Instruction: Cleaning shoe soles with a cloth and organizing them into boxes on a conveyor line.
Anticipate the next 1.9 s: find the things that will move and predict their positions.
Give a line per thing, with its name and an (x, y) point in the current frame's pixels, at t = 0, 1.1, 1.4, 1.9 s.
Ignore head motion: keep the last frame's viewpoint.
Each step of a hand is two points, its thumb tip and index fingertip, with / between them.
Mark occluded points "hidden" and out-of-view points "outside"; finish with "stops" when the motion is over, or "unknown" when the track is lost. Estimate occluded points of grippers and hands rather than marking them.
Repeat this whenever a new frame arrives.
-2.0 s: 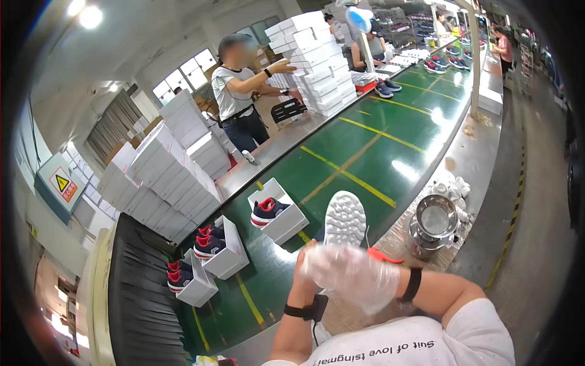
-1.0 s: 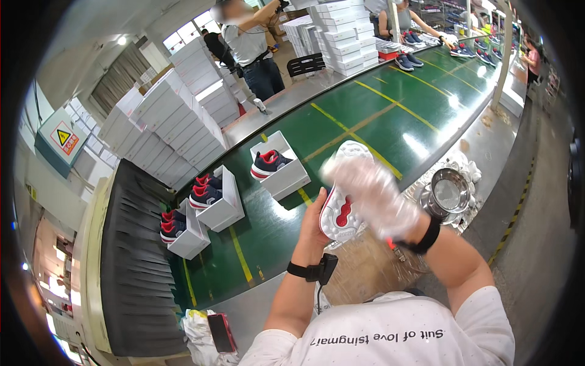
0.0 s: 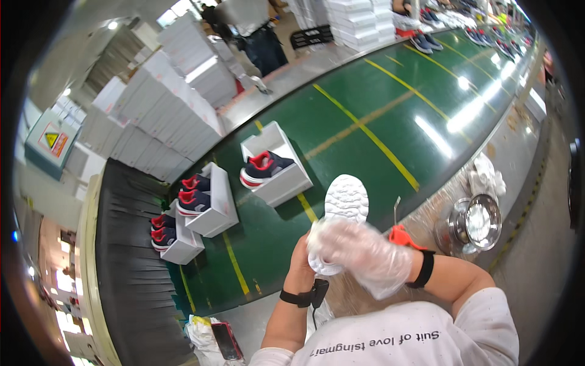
navy sneaker with white sole: (342, 215) (350, 274) (348, 277) (227, 143)
small white cleaning cloth: (317, 238) (357, 232) (349, 241) (373, 239)
left hand: (310, 225)/(326, 225) (332, 269)/(343, 273) (334, 268)/(344, 271) (230, 157)/(228, 155)
right hand: (345, 259)/(321, 245) (365, 247)/(356, 238) (360, 257)/(349, 250) (375, 239)/(372, 231)

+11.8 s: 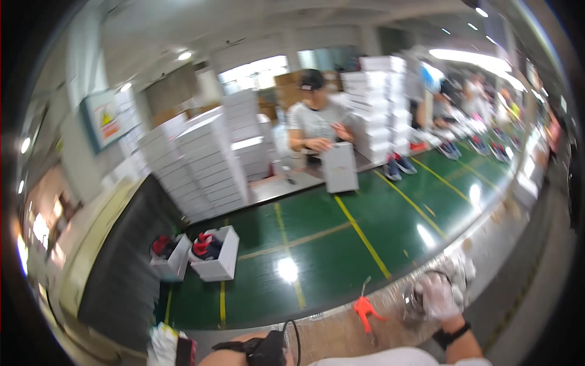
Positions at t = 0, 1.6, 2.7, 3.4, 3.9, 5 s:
small white cleaning cloth: (424, 284) hidden hidden (444, 277) stops
right hand: (427, 292)/(420, 279) (438, 292)/(438, 278) unknown

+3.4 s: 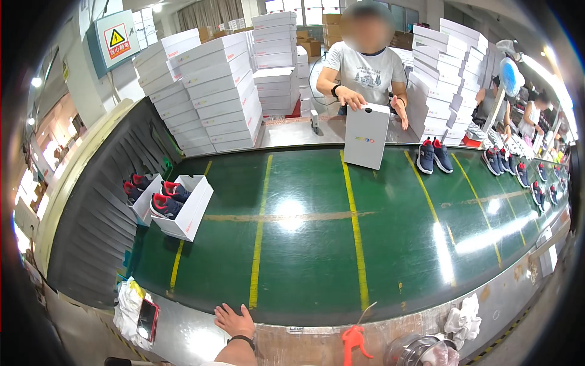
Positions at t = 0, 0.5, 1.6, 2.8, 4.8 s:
right hand: (428, 361)/(441, 344) (431, 357)/(442, 341) (429, 357)/(439, 342) (446, 352)/(457, 336) (432, 353)/(443, 337)

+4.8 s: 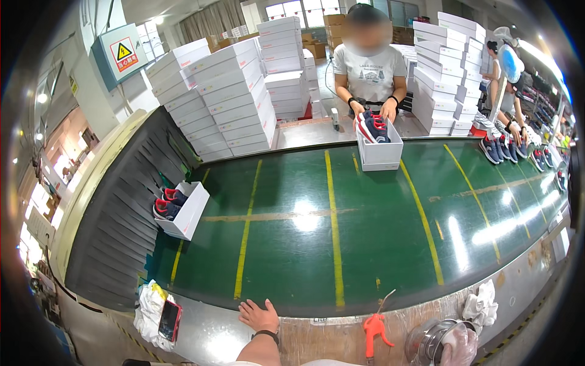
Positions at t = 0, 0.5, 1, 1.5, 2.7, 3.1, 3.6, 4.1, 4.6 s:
small white cleaning cloth: (453, 338) (453, 336) (452, 338) (440, 342) (423, 341) (358, 319) (301, 336) (343, 328) (328, 310)
navy sneaker with white sole: (368, 129) (368, 129) (368, 129) (368, 129) (348, 200) (356, 283) (348, 310) (334, 311) (343, 302)
left hand: (268, 302)/(247, 302) (267, 302)/(246, 302) (266, 300)/(246, 299) (258, 296)/(241, 295) (343, 179)/(345, 174) (337, 271)/(356, 275) (326, 304)/(335, 299) (317, 298)/(335, 298) (327, 289)/(345, 290)
right hand: (449, 342)/(460, 325) (450, 342)/(460, 324) (448, 352)/(464, 329) (438, 360)/(455, 331) (426, 356)/(433, 336) (370, 341)/(368, 328) (330, 347)/(316, 334) (355, 346)/(345, 337) (337, 337)/(331, 318)

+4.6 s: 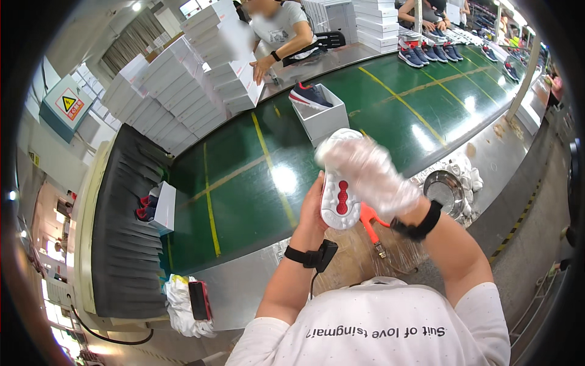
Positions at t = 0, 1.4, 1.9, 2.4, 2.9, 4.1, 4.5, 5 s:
small white cleaning cloth: (324, 154) (472, 161) (470, 161) (473, 170) (452, 192) (437, 187) (442, 183) (358, 142)
navy sneaker with white sole: (342, 180) (308, 118) (275, 127) stops
navy sneaker with white sole: (311, 97) (311, 97) (308, 111) (304, 107) (290, 91) (319, 230) (338, 187) (356, 203)
left hand: (322, 172)/(338, 170) (317, 128)/(318, 117) (303, 108)/(299, 105) (300, 105)/(297, 104) (289, 109)/(278, 97) (318, 245)/(301, 239) (313, 190)/(325, 188) (331, 188)/(350, 192)
right hand: (346, 181)/(330, 159) (481, 166)/(481, 155) (475, 162)/(481, 151) (480, 172)/(481, 162) (457, 200)/(453, 187) (439, 211)/(435, 186) (438, 195)/(437, 181) (368, 193)/(356, 156)

